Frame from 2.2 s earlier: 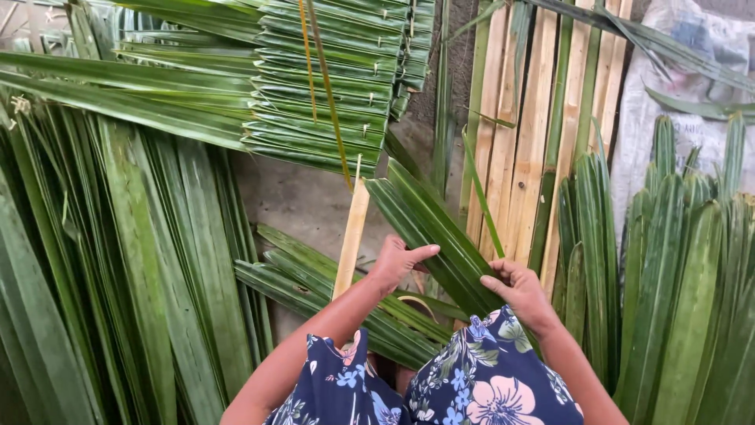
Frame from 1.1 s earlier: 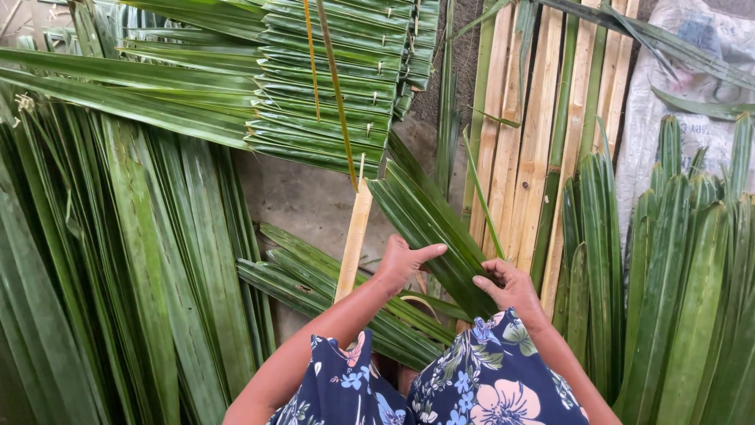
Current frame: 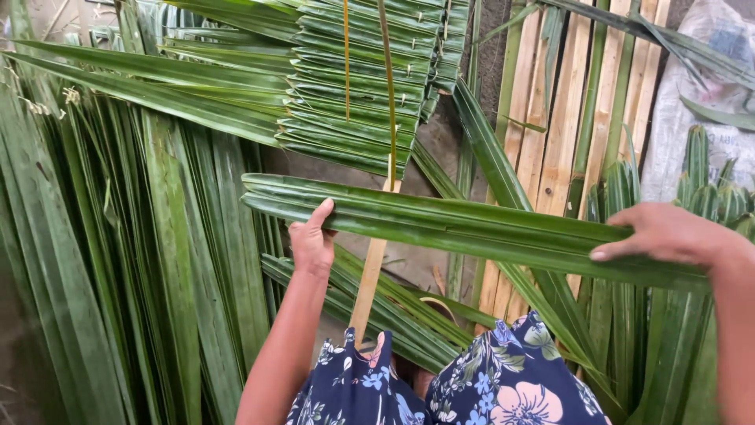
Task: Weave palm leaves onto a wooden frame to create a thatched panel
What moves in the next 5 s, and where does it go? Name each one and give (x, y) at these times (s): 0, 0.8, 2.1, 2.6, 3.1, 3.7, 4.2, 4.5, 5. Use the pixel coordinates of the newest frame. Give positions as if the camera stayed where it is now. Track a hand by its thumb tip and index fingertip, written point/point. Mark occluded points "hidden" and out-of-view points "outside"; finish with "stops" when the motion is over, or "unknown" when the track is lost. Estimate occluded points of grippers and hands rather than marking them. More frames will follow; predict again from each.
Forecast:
stacked pair of palm leaves: (472, 229) (417, 215) (415, 213) (413, 212) (411, 213) (411, 210) (392, 206) (390, 206) (380, 193)
left hand: (332, 202)/(319, 214) (351, 200)/(339, 198) (358, 199)/(349, 203) (382, 190)/(365, 184) (383, 190)/(366, 187) (385, 189)/(369, 186) (385, 191)/(373, 193) (384, 187)/(373, 191) (325, 183)/(354, 171)
right hand: (586, 256)/(606, 223) (418, 204)/(419, 197) (406, 204)/(411, 197) (408, 203)/(414, 197) (409, 199)/(419, 179) (412, 217)/(423, 199) (391, 193)/(403, 199) (386, 191)/(392, 190) (393, 181)/(401, 175)

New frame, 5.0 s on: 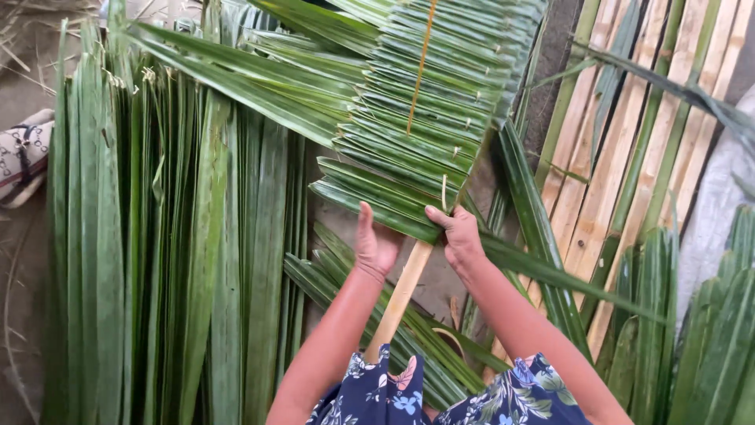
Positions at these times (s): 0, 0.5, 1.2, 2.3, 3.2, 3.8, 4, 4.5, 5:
thatched palm panel on wooden slat: (427, 106) (436, 112) (440, 120) (443, 125) (447, 125) (451, 123) (450, 122) stops
stacked pair of palm leaves: (413, 216) (379, 204) (377, 203) (377, 209) (383, 207) (385, 206) (385, 202) (381, 204) (379, 201)
thin binding strip: (445, 189) (445, 189) (445, 189) (530, 167) (483, 140) (491, 142) (482, 141) (513, 139) (509, 142)
left hand: (364, 198)/(393, 191) (278, 156)/(262, 146) (432, 210)/(417, 210) (430, 225)/(416, 228) (428, 217)/(412, 226) (441, 208)/(429, 216) (440, 209)/(428, 214) (430, 212)/(416, 215) (431, 209)/(415, 207)
right hand: (428, 206)/(435, 202) (433, 211)/(439, 207) (432, 212)/(440, 210) (462, 218)/(463, 212) (452, 234)/(450, 232) (456, 223)/(454, 226) (464, 214)/(459, 218) (466, 198)/(463, 206) (444, 184)/(445, 191)

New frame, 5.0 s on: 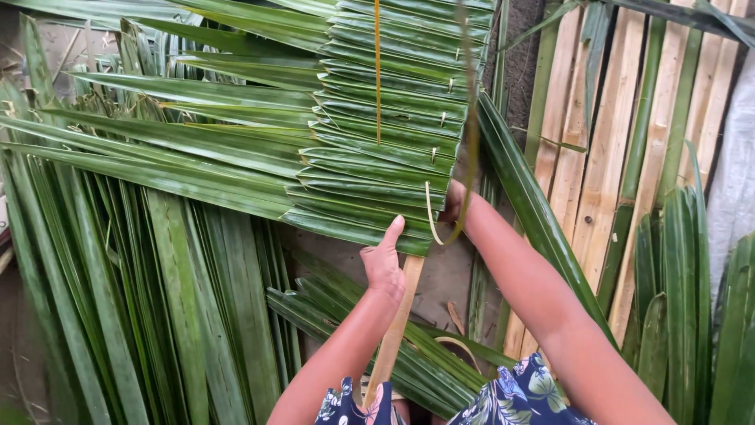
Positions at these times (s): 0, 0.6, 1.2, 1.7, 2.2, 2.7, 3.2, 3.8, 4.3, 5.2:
thin binding strip: (472, 136) (436, 133) (432, 141) (444, 135) (448, 136) (459, 135) (457, 135) (450, 134) (442, 137) (428, 131)
left hand: (402, 220)/(387, 219) (401, 227)/(384, 236) (403, 231)/(391, 234) (415, 218)/(399, 219) (416, 215)/(400, 213) (415, 216)/(400, 214) (408, 226)/(393, 225) (416, 209)/(395, 205) (404, 205)/(400, 205) (409, 207)/(393, 211)
right hand: (414, 188)/(416, 196) (431, 207)/(432, 207) (425, 237)/(422, 238) (431, 221)/(428, 232) (436, 217)/(434, 233) (432, 240)/(430, 244) (450, 204)/(444, 208) (431, 196)/(434, 203) (408, 195)/(417, 193) (477, 159)/(465, 155)

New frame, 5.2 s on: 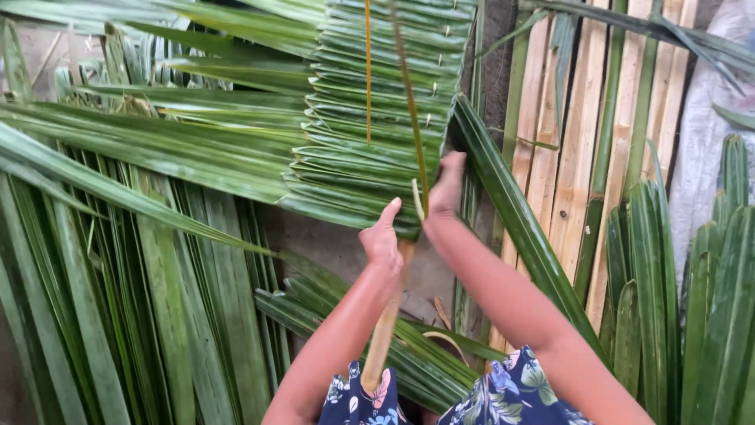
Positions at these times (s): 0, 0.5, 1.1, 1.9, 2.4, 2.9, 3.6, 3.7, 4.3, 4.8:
stacked pair of palm leaves: (340, 208) (342, 207) (341, 208) (337, 203) (333, 204) (335, 205) (329, 203) (323, 200) stops
thin binding strip: (416, 130) (445, 125) (464, 174) (608, 288) (381, 324) (368, 331) (367, 325) (360, 318) (313, 315) (321, 344)
left hand: (399, 199)/(384, 205) (404, 195)/(389, 200) (403, 198)/(389, 203) (401, 200)/(388, 206) (408, 194)/(394, 200) (410, 195)/(395, 198) (403, 195)/(395, 201) (399, 191)/(389, 201) (403, 186)/(385, 198) (403, 183)/(379, 192)
right hand: (462, 154)/(452, 152) (407, 197)/(416, 198) (414, 146)/(422, 123) (439, 156)/(442, 154) (408, 193)/(410, 194) (408, 196)/(411, 198) (402, 194)/(405, 192) (430, 188)/(430, 183) (406, 199)/(409, 200) (413, 203)/(417, 207)

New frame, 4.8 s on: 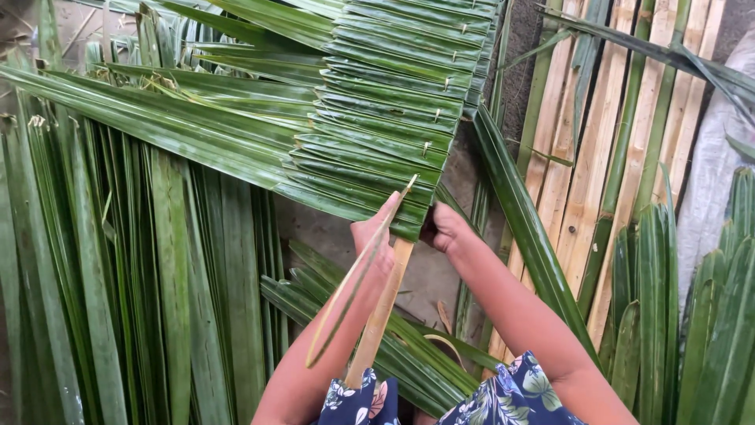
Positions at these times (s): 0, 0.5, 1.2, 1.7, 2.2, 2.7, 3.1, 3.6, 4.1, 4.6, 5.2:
thatched palm panel on wooden slat: (389, 113) (391, 114) (395, 113) (390, 79) (370, 71) (376, 72) (378, 79) (374, 77) (376, 71) (371, 76) (387, 101)
thin binding strip: (319, 342) (323, 329) (343, 336) (359, 326) (359, 283) (366, 166) (369, 98) (441, 238) (432, 189) (393, 193) (378, 266)
left hand: (413, 187)/(388, 195) (409, 193)/(387, 194) (408, 197)/(391, 199) (405, 202)/(396, 205) (390, 193)/(382, 202) (396, 198)/(381, 203) (388, 191)/(375, 198) (386, 183)/(377, 193) (381, 204)/(384, 210) (385, 207)/(406, 228) (379, 209)/(413, 217)
right hand: (419, 208)/(424, 212) (411, 208)/(418, 214) (412, 217)/(412, 217) (391, 229)/(396, 227) (367, 319)/(365, 319) unknown

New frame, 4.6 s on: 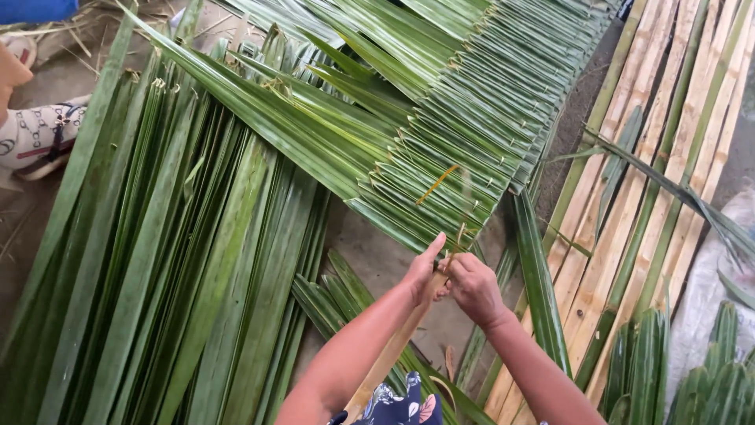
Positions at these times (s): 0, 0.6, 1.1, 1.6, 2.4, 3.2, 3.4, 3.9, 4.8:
thatched palm panel on wooden slat: (474, 130) (467, 153) (463, 148) (483, 145) (483, 133) (466, 153) stops
stacked pair of palm leaves: (387, 217) (391, 221) (391, 223) (403, 221) (400, 210) (408, 209) stops
thin binding strip: (462, 224) (456, 277) (537, 179) (497, 229) stops
narrow green palm leaf: (492, 330) (492, 330) (492, 330) (492, 330) (492, 330) (492, 330) (492, 330) (492, 330) (639, 324)
green palm leaf: hidden hidden hidden hidden hidden (545, 373) (498, 350) (474, 380) (506, 362)
left hand: (443, 236)/(450, 262) (437, 237)/(457, 254) (438, 251)/(444, 241) (447, 231)/(476, 276) (435, 223)/(459, 258) (501, 370)/(497, 365) (508, 342)/(496, 330) (469, 354)/(454, 356) (517, 356)/(504, 358)
right hand: (444, 271)/(438, 269) (425, 254)/(428, 266) (435, 252)/(431, 286) (474, 332)/(506, 283) outside outside/(561, 422) (518, 422)/(525, 422) (511, 387)/(513, 386) (589, 377)/(570, 373)

